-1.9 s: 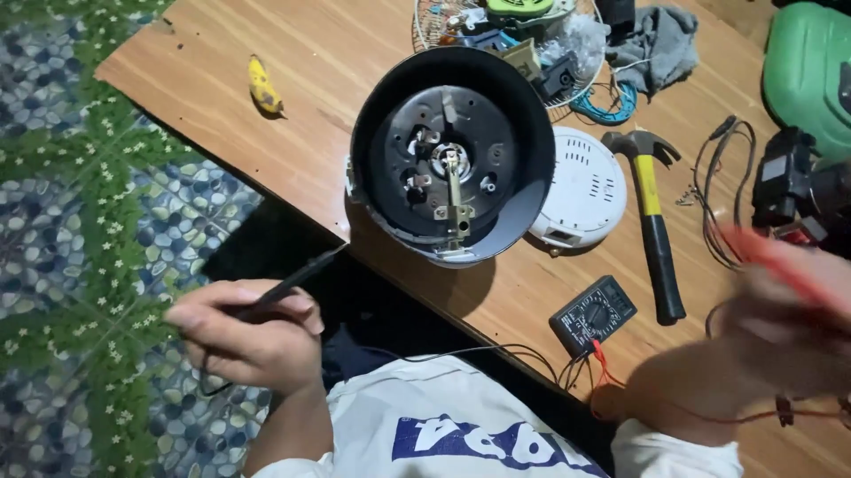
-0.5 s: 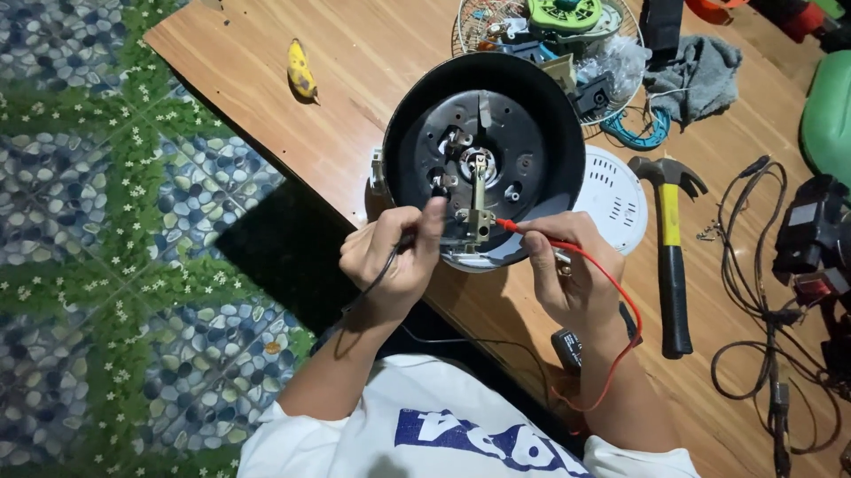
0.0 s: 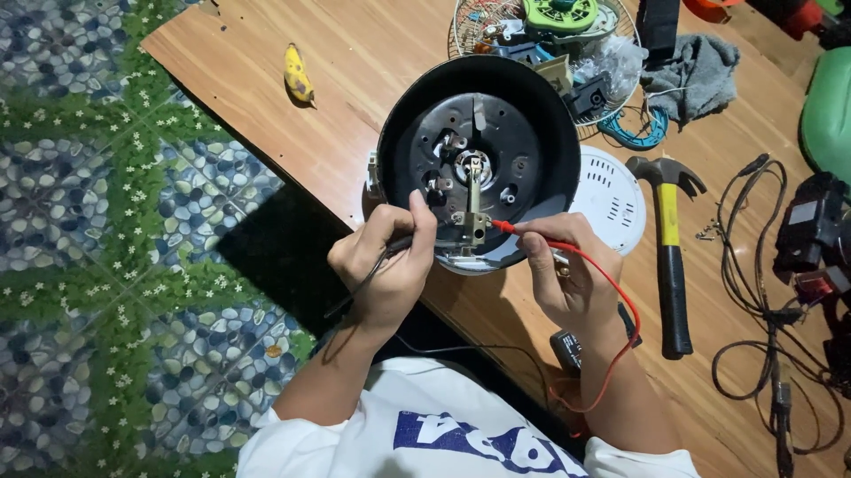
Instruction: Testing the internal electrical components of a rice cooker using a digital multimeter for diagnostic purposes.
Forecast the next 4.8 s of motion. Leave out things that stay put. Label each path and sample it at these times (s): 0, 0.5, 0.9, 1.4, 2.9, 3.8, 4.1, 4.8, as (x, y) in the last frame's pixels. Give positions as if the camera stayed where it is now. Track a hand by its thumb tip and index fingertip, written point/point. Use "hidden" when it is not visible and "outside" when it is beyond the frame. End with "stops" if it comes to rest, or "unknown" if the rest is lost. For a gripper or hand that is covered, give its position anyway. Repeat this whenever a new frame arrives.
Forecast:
black digital multimeter: (569, 347) (569, 347) (569, 347) (569, 347) (569, 347) (569, 347) (569, 347) (634, 346)
red test probe with lead: (517, 231) (515, 230) (517, 229) (515, 225) (516, 215) (693, 366) (682, 379) (661, 347)
black test probe with lead: (400, 244) (406, 245) (406, 244) (409, 236) (411, 220) (420, 241) (425, 249) (422, 251)
left hand: (419, 190)/(418, 238) (415, 194)/(418, 244) (417, 194)/(422, 243) (419, 185)/(426, 233) (431, 191)/(425, 211) (438, 201)/(434, 234) (443, 208)/(441, 236) (437, 211)/(437, 237)
right hand: (531, 233)/(515, 222) (529, 237)/(516, 222) (530, 235)/(515, 221) (526, 228)/(515, 220) (524, 223)/(523, 215) (640, 381)/(674, 356) (610, 400)/(666, 373) (572, 392)/(647, 334)

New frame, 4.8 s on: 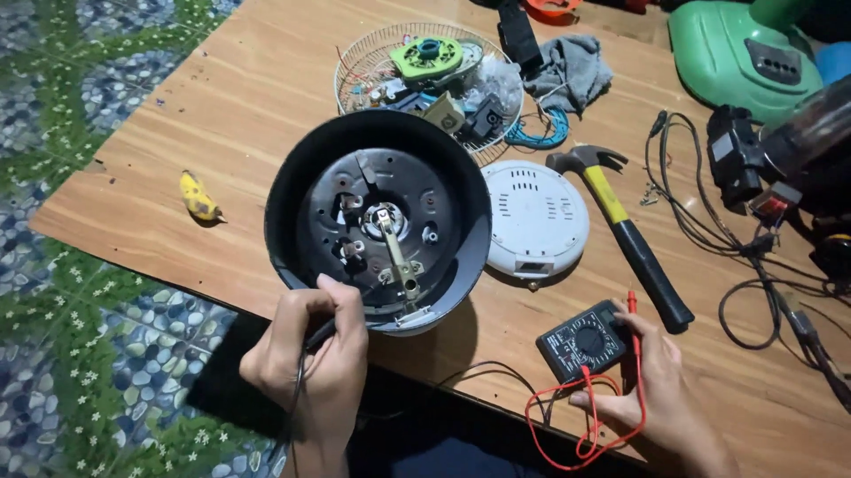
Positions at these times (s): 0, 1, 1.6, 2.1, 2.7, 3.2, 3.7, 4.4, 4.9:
black digital multimeter: (586, 344) (556, 226) (508, 194) stops
red test probe with lead: (634, 323) (580, 186) (632, 159) (676, 203) (720, 249) (440, 221) (426, 216) (373, 198) (380, 191)
black test probe with lead: (320, 333) (318, 329) (315, 330) (316, 332) (319, 328) (301, 326) (291, 298) (284, 312) (298, 301)
left hand: (325, 283)/(332, 312) (324, 278)/(332, 308) (325, 278)/(330, 309) (323, 280)/(330, 310) (324, 275)/(332, 306) (304, 266)/(313, 301) (289, 241)/(300, 276) (273, 250)/(303, 302) (291, 243)/(304, 290)
right hand: (570, 406)/(617, 314) (589, 251)/(573, 201) (625, 199)/(621, 171) unknown

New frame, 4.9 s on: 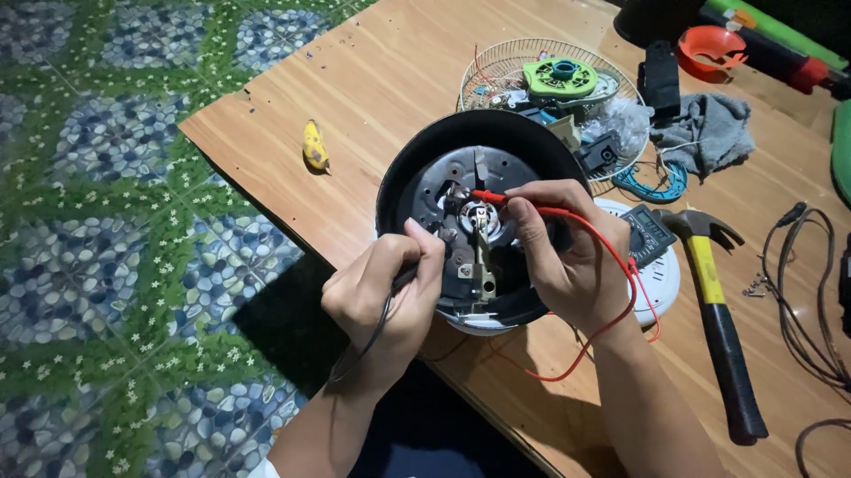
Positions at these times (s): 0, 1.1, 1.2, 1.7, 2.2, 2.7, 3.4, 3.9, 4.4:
red test probe with lead: (501, 199) (502, 203) (501, 202) (505, 202) (561, 230) (535, 274) (524, 273) stops
black test probe with lead: (404, 278) (405, 282) (405, 279) (409, 278) (414, 302) stops
left hand: (412, 223)/(414, 269) (413, 221)/(424, 273) (416, 217)/(426, 272) (439, 213)/(436, 267) (439, 246)/(432, 289) stops
right hand: (515, 208)/(515, 197) (522, 210)/(509, 196) (521, 209)/(507, 197) (527, 204)/(512, 196) (581, 231)/(577, 225) (549, 283)/(543, 270) (535, 282)/(533, 267) stops

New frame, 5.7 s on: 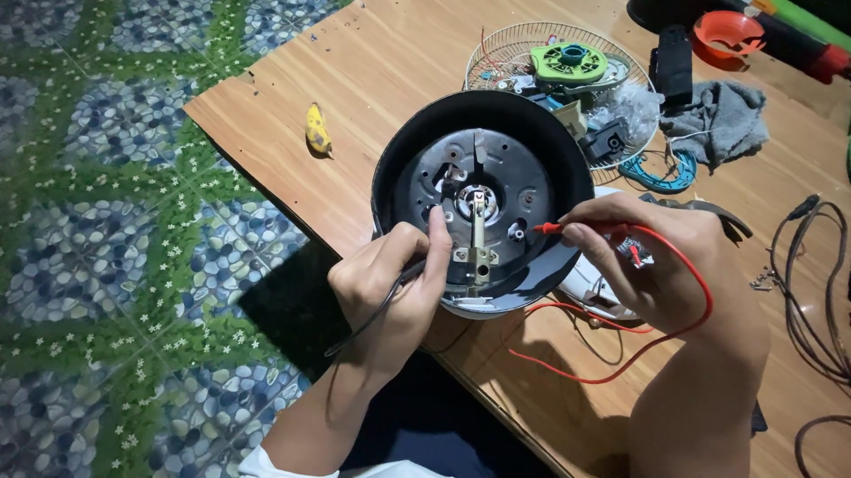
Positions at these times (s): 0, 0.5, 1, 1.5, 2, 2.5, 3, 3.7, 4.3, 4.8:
red test probe with lead: (561, 228) (552, 234) (570, 202) (568, 198) (564, 199) (566, 199) (565, 184) stops
black test probe with lead: (412, 272) (415, 269) (396, 268) (391, 264) (410, 270) (411, 269) (427, 283) (421, 276) stops
left hand: (437, 216)/(427, 263) (437, 214)/(427, 262) (417, 207)/(413, 256) (415, 206)/(410, 252) (435, 215)/(424, 259) (436, 216)/(426, 260) (430, 222)/(434, 270) (444, 226)/(440, 260) (435, 225)/(435, 263) (440, 225)/(437, 267)
right hand: (569, 238)/(573, 228) (564, 240)/(568, 230) (582, 212)/(584, 198) (579, 204)/(581, 189) (576, 207)/(580, 192) (575, 204)/(577, 193) (578, 164)/(558, 174) (579, 161)/(567, 173) stops

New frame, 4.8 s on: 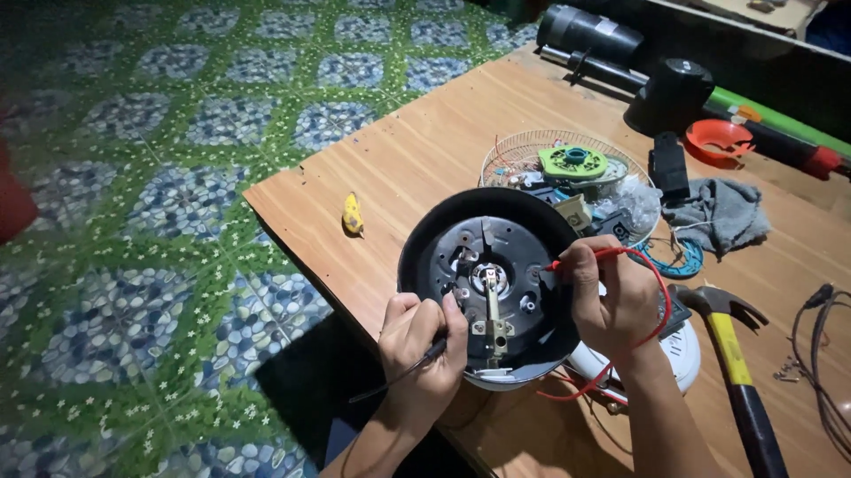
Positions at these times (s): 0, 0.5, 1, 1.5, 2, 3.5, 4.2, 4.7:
left hand: (455, 299)/(451, 337) (453, 295)/(451, 330) (451, 296)/(449, 331) (458, 295)/(455, 320) (455, 298)/(456, 318) (458, 295)/(455, 326) stops

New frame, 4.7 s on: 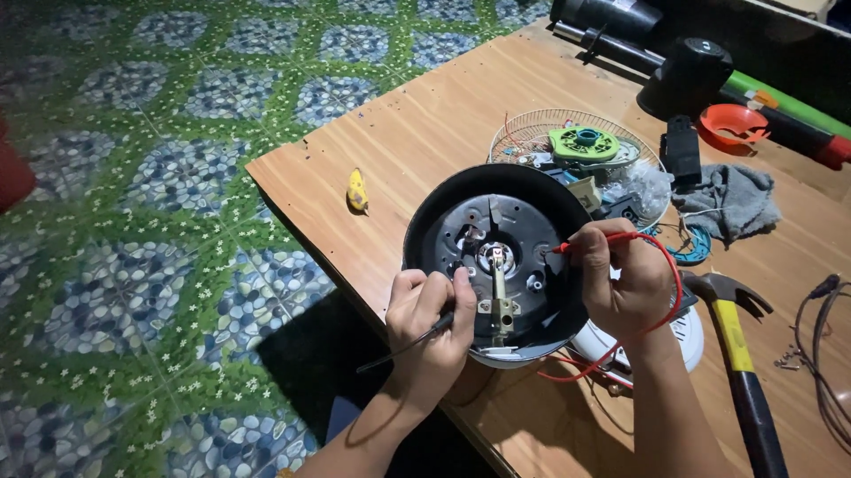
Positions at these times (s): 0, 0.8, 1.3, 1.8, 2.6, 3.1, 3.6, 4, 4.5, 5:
red test probe with lead: (573, 246) (571, 246) (570, 245) (568, 247) (566, 248) (555, 278) (538, 290) (532, 296) (539, 303) (535, 304)
left hand: (465, 277)/(463, 306) (459, 278)/(458, 309) (457, 280)/(457, 308) (462, 280)/(461, 304) (475, 272)/(465, 316) (467, 272)/(459, 317) (467, 275)/(457, 321) (489, 279)/(469, 326) (483, 286)/(478, 311) (480, 280)/(465, 330)
right hand: (586, 235)/(577, 247) (584, 235)/(576, 246) (584, 234)/(575, 248) (581, 233)/(575, 243) (577, 233)/(572, 248) (568, 269)/(553, 276) (551, 283)/(539, 288) (551, 289)/(530, 292) (551, 297)/(547, 295) (557, 300)/(537, 301)

